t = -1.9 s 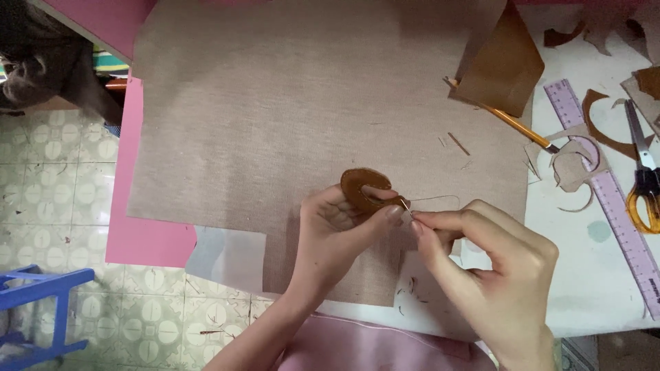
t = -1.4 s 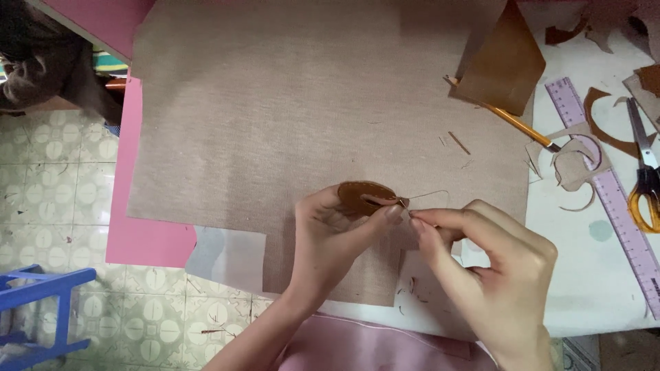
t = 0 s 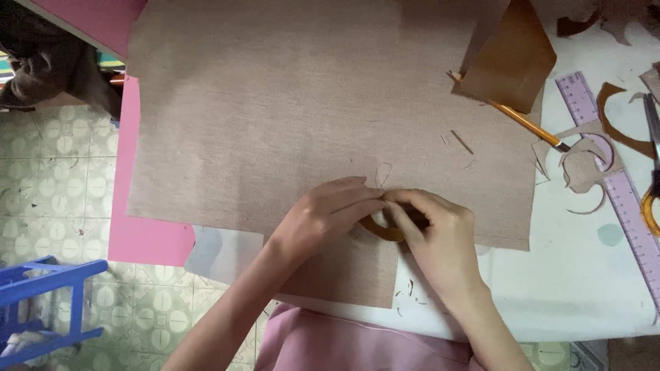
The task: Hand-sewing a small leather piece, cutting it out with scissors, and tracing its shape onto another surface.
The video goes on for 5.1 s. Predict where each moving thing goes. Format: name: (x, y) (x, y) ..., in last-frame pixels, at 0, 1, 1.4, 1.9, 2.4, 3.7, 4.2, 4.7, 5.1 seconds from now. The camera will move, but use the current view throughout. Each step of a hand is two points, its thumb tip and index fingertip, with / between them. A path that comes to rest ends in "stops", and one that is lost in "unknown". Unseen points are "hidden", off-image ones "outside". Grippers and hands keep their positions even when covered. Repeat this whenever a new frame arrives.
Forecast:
C-shaped brown leather piece: (377, 227) (373, 249) (376, 226) (369, 248) (354, 236) (371, 236) (371, 238) (381, 249) (384, 246)
sewing needle with thread: hidden hidden (428, 233) (421, 253) (414, 275) hidden hidden hidden hidden
left hand: (375, 208)/(383, 202) (379, 222)/(389, 224) (403, 251)/(405, 235) (400, 272)/(400, 262) (389, 257)/(390, 244) (406, 273)/(404, 260) (404, 279)/(401, 267) (407, 292)/(402, 278) (406, 286)/(413, 280)
right hand: (389, 200)/(384, 196) (395, 213)/(389, 215) (445, 219)/(442, 205) (538, 210)/(531, 215) (440, 266)/(448, 245) (626, 180)/(618, 202) unknown

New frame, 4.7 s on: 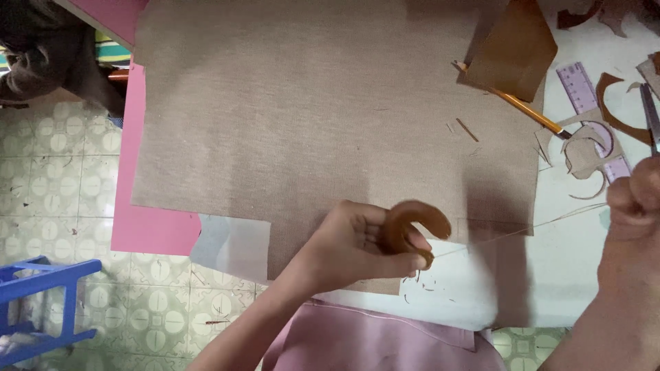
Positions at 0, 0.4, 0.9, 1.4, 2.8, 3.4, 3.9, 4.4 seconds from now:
C-shaped brown leather piece: (396, 227) (396, 226) (353, 189) (341, 181) (366, 183) (372, 184) (368, 202) (386, 187)
orange-handled scissors: (651, 122) (651, 122) (651, 122) outside (430, 242) (518, 166) stops
left hand: (423, 267)/(418, 254) (420, 264)/(426, 259) (389, 202)/(385, 211) (381, 188)/(386, 165) (398, 208)/(394, 161) (361, 171)/(388, 159) (369, 173)/(371, 179) (373, 180)/(392, 179)

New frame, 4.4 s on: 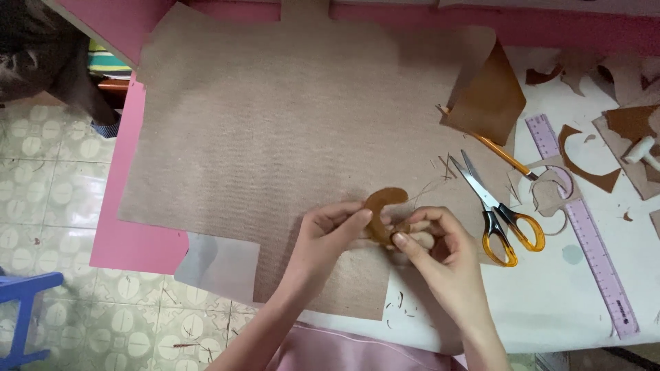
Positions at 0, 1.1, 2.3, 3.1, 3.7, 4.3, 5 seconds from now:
C-shaped brown leather piece: (376, 216) (353, 207) (381, 208) (375, 194) (374, 205) (339, 139) (336, 161)
left hand: (366, 210)/(383, 210) (340, 175)/(383, 166) (381, 199)/(394, 182) (385, 209)/(376, 224) (387, 232)/(382, 231) (325, 154)/(343, 127) (349, 178)/(356, 122)
right hand: (400, 236)/(408, 225) (422, 219)/(414, 208) (416, 204)/(411, 200) (388, 231)/(395, 206) (381, 245)/(390, 233) (436, 199)/(423, 179) (489, 205)/(477, 191)

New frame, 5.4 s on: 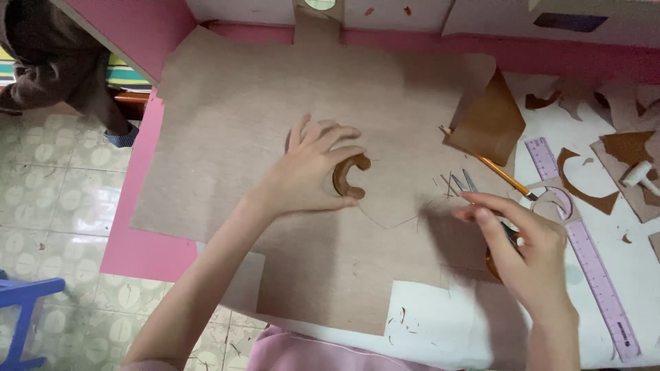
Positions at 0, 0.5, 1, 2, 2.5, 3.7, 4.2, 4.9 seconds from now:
C-shaped brown leather piece: (341, 175) (369, 165) (321, 136) (333, 146) (339, 150) (357, 129) stops
orange-handled scissors: (485, 214) (485, 214) (485, 214) (485, 214) (485, 214) (488, 186) (551, 201) (553, 194)
large beige-backed leather sheet: (325, 161) (325, 161) (325, 161) (325, 161) (325, 161) (330, 132) (342, 141) (338, 146)
left hand: (358, 204)/(361, 159) (387, 189)/(391, 133) (351, 156)/(331, 105) (358, 163)/(346, 125) (360, 167)/(350, 128) (359, 118)/(340, 77) (459, 252)/(465, 191) (424, 216)/(424, 162)
right hand: (481, 208)/(466, 199) (399, 176)/(391, 170) (358, 229)/(352, 192) (529, 209)/(531, 209) unknown

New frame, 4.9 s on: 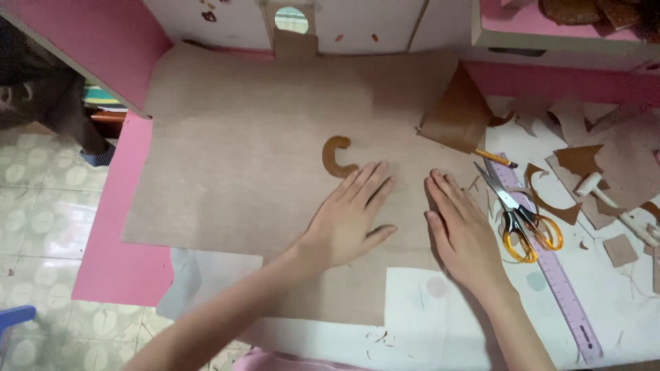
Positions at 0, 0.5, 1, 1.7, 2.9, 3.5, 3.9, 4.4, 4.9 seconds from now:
orange pencil: (483, 155) (483, 155) (483, 155) (483, 155) (555, 245) (491, 214) (488, 194) (470, 179) (471, 183)
left hand: (396, 231)/(394, 180) (400, 307)/(437, 293) (369, 288)/(375, 281) (300, 214)/(331, 219) (462, 276)/(464, 231) (373, 230)/(401, 228) (393, 199)/(409, 167) (381, 185)/(397, 175) (390, 207)/(397, 179)
right hand: (428, 213)/(426, 179) (440, 212)/(424, 186) (461, 212)/(463, 203) (371, 295)/(349, 252) outside/(656, 234) (518, 198)/(476, 226) (444, 164)/(451, 160) (405, 191)/(427, 196) (417, 174)/(423, 191)

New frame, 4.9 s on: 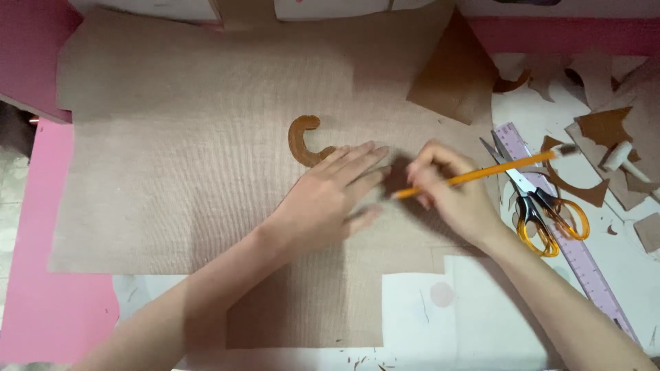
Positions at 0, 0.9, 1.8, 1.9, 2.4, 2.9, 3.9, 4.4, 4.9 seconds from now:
orange pencil: (483, 173) (466, 180) (466, 190) (470, 189) (464, 202) (464, 188) stops
left hand: (380, 208)/(387, 173) (444, 367)/(435, 281) (423, 313)/(434, 278) (423, 313)/(434, 277) (447, 357)/(436, 279) (449, 347)/(435, 278) (444, 342)/(436, 280) (437, 325)/(435, 280) (449, 347)/(436, 280)
right hand: (412, 165)/(421, 185) (392, 195)/(433, 211) (394, 200)/(434, 213) (397, 194)/(435, 207) (386, 201)/(422, 217) (395, 198)/(427, 214) (398, 201)/(429, 213) (393, 192)/(424, 211) (398, 192)/(430, 208)

